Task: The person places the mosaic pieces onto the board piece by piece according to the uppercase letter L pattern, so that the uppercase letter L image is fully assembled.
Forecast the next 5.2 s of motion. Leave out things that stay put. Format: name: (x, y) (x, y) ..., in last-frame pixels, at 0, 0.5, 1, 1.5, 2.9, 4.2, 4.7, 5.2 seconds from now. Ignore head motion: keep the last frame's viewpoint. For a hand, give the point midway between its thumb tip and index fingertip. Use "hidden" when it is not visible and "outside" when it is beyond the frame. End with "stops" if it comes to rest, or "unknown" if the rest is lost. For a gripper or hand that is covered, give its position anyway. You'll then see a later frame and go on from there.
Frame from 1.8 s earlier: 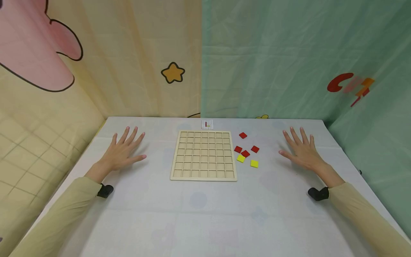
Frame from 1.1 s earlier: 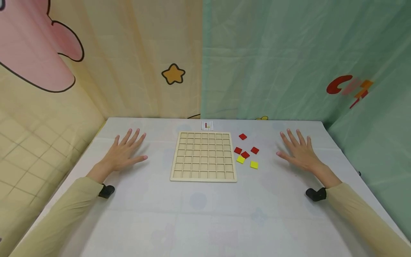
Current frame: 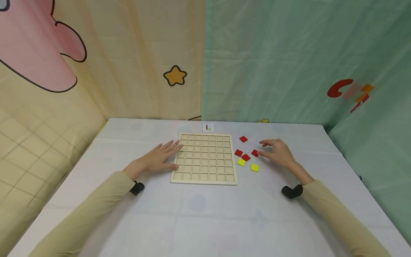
red square mosaic tile: (255, 153) (255, 153) (255, 152) (255, 152) (223, 141) (198, 142) stops
right hand: (259, 148) (257, 153) (257, 154) (256, 154) (224, 141) (197, 143) (199, 142) (214, 135)

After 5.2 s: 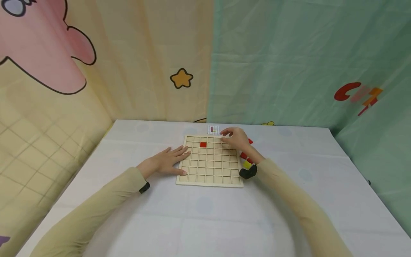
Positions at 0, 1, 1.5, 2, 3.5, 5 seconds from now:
red square mosaic tile: (250, 141) (250, 141) (249, 141) (248, 141) (229, 143) (202, 150)
right hand: (219, 137) (251, 139) (252, 144) (250, 143) (229, 144) (203, 150)

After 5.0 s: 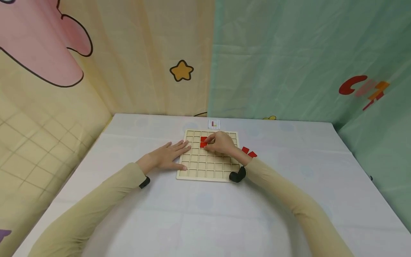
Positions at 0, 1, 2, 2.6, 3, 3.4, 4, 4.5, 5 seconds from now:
red square mosaic tile: (245, 150) (245, 150) (245, 150) (247, 148) (248, 148) (246, 147) (246, 146) (236, 146) (220, 146)
right hand: (203, 146) (224, 137) (246, 147) (247, 148) (248, 148) (247, 148) (247, 147) (237, 146) (220, 147)

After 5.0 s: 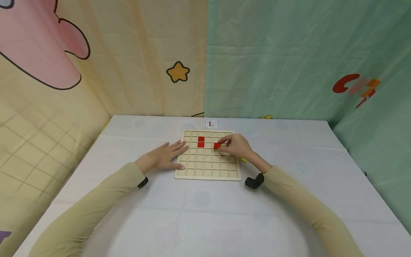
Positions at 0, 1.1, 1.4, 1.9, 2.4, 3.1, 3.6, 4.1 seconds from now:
red square mosaic tile: (217, 146) (201, 150) stops
right hand: (217, 147) (201, 150) (200, 151) (200, 151) (203, 149) (221, 148) (240, 151) (256, 153)

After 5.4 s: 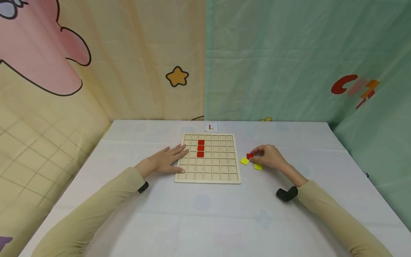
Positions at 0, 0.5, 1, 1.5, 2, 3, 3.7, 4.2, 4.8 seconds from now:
red square mosaic tile: (250, 156) (250, 156) (251, 156) (250, 154) (244, 150) (216, 152) (203, 158) (199, 160) (199, 162)
right hand: (250, 158) (251, 158) (252, 158) (252, 155) (244, 152) (216, 153) (202, 159) (199, 161) (199, 162)

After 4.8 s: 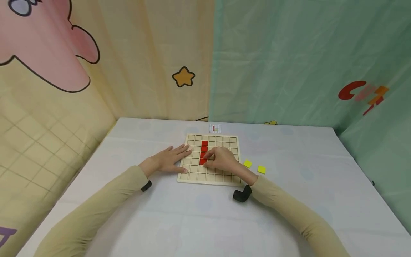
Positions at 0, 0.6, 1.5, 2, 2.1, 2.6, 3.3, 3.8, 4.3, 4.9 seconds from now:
yellow square mosaic tile: (262, 169) (262, 169) (262, 169) (262, 169) (262, 169) (262, 169) (262, 170) (261, 170) (260, 167) (247, 162)
right hand: (202, 162) (213, 156) (245, 154) (258, 160) (260, 162) (264, 173) (264, 173) (263, 173) (262, 169) (249, 164)

